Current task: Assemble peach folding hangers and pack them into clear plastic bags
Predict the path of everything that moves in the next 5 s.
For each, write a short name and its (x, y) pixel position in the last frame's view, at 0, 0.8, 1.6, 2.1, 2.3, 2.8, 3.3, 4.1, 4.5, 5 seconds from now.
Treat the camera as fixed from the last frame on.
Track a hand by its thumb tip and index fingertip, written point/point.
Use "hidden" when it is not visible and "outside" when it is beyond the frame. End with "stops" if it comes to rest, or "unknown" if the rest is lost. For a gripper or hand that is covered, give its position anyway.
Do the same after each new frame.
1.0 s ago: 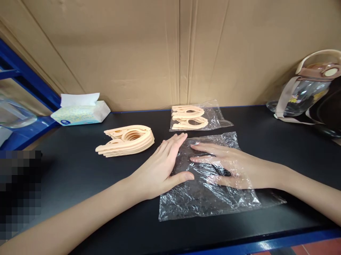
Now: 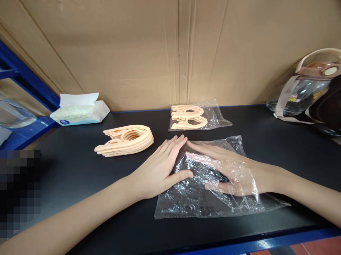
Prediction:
right hand: (208, 189)/(188, 153) (209, 185)/(192, 148) (210, 184)/(192, 152) (227, 191)/(200, 156) (226, 191)/(199, 150) (224, 179)/(202, 150) (224, 140)/(221, 141) (219, 144)/(214, 140) (218, 146)/(212, 142) (207, 149)/(196, 140)

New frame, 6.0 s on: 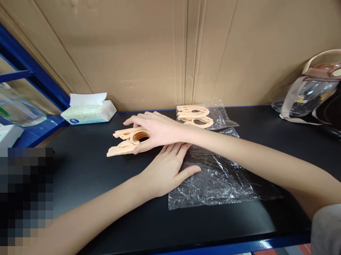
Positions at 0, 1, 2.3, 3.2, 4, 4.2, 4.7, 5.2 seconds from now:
peach folding hanger: (135, 137) (138, 133) (252, 140) (214, 148) (200, 144) (199, 144) (192, 145) (191, 145)
right hand: (134, 152)/(125, 128) (143, 147)/(135, 122) (253, 148)/(241, 120) (234, 155)/(222, 133) (220, 147)/(216, 132) (222, 145)/(216, 135) (224, 153)/(210, 136) (224, 150)/(211, 136)

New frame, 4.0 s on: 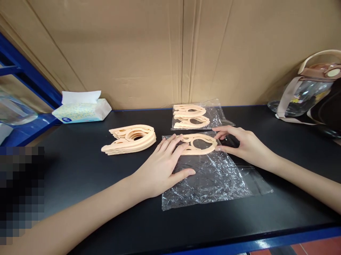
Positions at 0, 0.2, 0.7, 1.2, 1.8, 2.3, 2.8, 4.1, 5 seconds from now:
peach folding hanger: (195, 144) (194, 144) (187, 146) (186, 145) (187, 146) (191, 145) stops
peach folding hanger: (131, 135) (131, 135) (131, 135) (131, 135) (131, 135) (132, 134) (132, 134) (175, 158) (201, 147)
left hand: (196, 172)/(189, 146) (196, 172)/(189, 147) (195, 172)/(188, 146) (194, 171)/(189, 146) (196, 172)/(192, 146) (162, 134)/(146, 125) (163, 133)/(145, 130) (192, 157)/(194, 140) (183, 155)/(185, 130)
right hand: (215, 148)/(212, 132) (217, 145)/(212, 135) (219, 153)/(205, 136) (219, 150)/(206, 137) (219, 157)/(205, 141) (221, 161)/(205, 142) (221, 161)/(205, 142) (227, 189)/(199, 162) (232, 139)/(222, 141)

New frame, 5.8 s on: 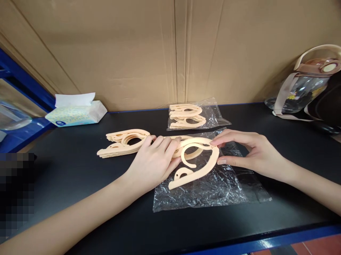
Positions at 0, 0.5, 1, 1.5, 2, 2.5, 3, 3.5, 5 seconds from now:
peach folding hanger: (193, 160) (193, 156) (193, 153) (196, 158) (198, 160) (219, 144) (241, 147) (248, 143) (252, 136)
left hand: (180, 153)/(177, 143) (179, 155)/(184, 141) (187, 172)/(184, 136) (195, 179)/(191, 138) (197, 182)/(193, 142) (182, 157)/(185, 138) (177, 155)/(184, 141) (177, 155)/(183, 140) (180, 156)/(183, 145)
right hand: (218, 165)/(210, 148) (218, 161)/(212, 147) (217, 158)/(211, 144) (212, 169)/(202, 145) (210, 173)/(199, 148) (227, 155)/(218, 130) (251, 155)/(233, 138) (257, 152)/(241, 131) (258, 147)/(247, 124)

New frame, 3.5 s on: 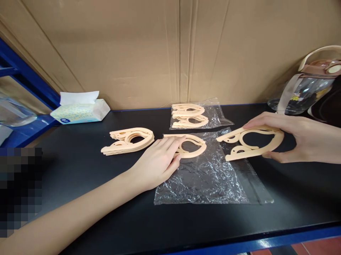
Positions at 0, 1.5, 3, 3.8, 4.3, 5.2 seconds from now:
peach folding hanger: (251, 142) (256, 135) (204, 170) (194, 171) stops
left hand: (180, 154)/(186, 139) (182, 155)/(186, 143) (195, 189)/(194, 145) (196, 192)/(192, 145) (199, 189)/(192, 145) (199, 193)/(193, 144)
right hand: (261, 152)/(244, 131) (262, 146)/(250, 123) (227, 183)/(207, 148) (218, 173)/(204, 149) (218, 167)/(205, 147) (220, 168)/(204, 147)

